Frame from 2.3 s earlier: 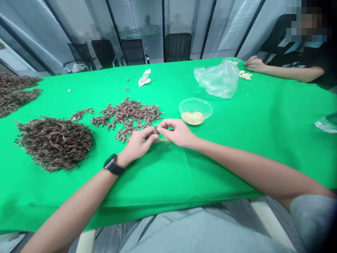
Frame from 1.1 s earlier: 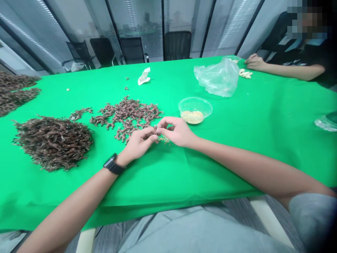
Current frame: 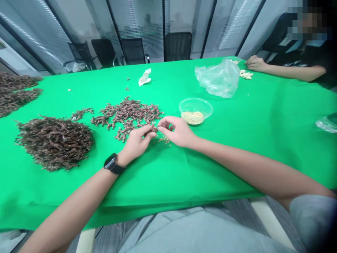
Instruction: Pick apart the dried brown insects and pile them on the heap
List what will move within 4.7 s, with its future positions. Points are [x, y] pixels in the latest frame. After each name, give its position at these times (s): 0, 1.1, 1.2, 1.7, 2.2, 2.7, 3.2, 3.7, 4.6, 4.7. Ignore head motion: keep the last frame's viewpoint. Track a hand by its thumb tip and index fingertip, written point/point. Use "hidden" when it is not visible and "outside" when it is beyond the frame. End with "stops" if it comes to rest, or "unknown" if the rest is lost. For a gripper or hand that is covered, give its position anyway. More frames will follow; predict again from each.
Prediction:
left hand: [156, 133]/[154, 138] [157, 134]/[154, 137] [157, 134]/[155, 137] [156, 136]/[156, 137] [158, 135]/[154, 138] [154, 135]/[156, 137] [157, 135]/[154, 139] [155, 134]/[156, 133] [153, 127]/[151, 129] [153, 127]/[151, 130]
right hand: [158, 129]/[159, 129] [157, 130]/[158, 129] [158, 130]/[158, 129] [156, 132]/[159, 134] [158, 130]/[158, 130] [155, 132]/[161, 134] [158, 131]/[158, 131] [155, 131]/[159, 133] [151, 135]/[158, 141] [151, 135]/[158, 141]

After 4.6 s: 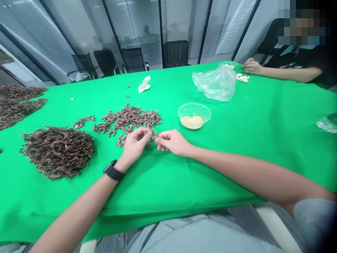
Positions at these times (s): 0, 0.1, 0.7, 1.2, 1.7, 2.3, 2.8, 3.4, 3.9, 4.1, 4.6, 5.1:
left hand: [153, 133]/[151, 135] [153, 133]/[152, 136] [151, 138]/[153, 138] [154, 136]/[153, 139] [152, 139]/[153, 139] [155, 137]/[152, 140] [153, 140]/[152, 140] [153, 139]/[153, 141] [152, 141]/[155, 141] [152, 143]/[156, 141] [152, 140]/[154, 140] [155, 140]/[152, 141]
right hand: [151, 141]/[158, 147] [151, 142]/[158, 147] [153, 138]/[158, 146] [156, 143]/[164, 149] [153, 140]/[159, 147] [156, 144]/[164, 149] [153, 140]/[161, 148] [152, 142]/[160, 150] [152, 140]/[161, 148] [153, 140]/[162, 147] [153, 141]/[161, 149] [157, 146]/[167, 151]

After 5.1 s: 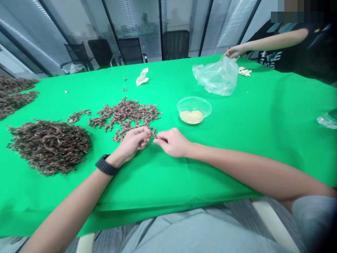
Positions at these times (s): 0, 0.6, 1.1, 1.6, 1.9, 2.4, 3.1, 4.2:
left hand: [153, 135]/[149, 136] [153, 135]/[147, 138] [154, 134]/[151, 136] [149, 132]/[149, 132] [150, 130]/[151, 127] [148, 126]/[147, 123] [151, 133]/[151, 135] [154, 135]/[149, 139]
right hand: [154, 141]/[165, 146] [154, 141]/[163, 147] [151, 139]/[159, 147] [150, 136]/[159, 145] [148, 138]/[157, 145] [150, 136]/[158, 138] [149, 138]/[159, 141] [156, 138]/[160, 141]

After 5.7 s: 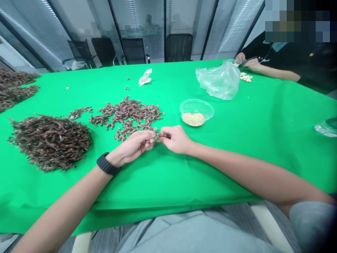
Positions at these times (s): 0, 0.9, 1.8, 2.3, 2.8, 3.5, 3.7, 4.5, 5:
right hand: [158, 140]/[163, 141] [151, 146]/[162, 146] [153, 141]/[163, 141] [151, 142]/[162, 142] [150, 144]/[163, 146] [151, 143]/[163, 143] [155, 139]/[164, 140] [159, 139]/[164, 142] [159, 141]/[164, 143]

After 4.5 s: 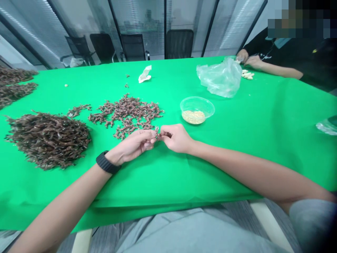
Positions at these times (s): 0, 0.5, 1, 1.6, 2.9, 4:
left hand: [158, 135]/[153, 141] [159, 136]/[155, 139] [154, 129]/[155, 131] [155, 132]/[154, 131] [154, 131]/[152, 132] [147, 122]/[140, 138]
right hand: [159, 137]/[165, 140] [159, 139]/[164, 141] [156, 135]/[164, 137] [154, 133]/[164, 136] stops

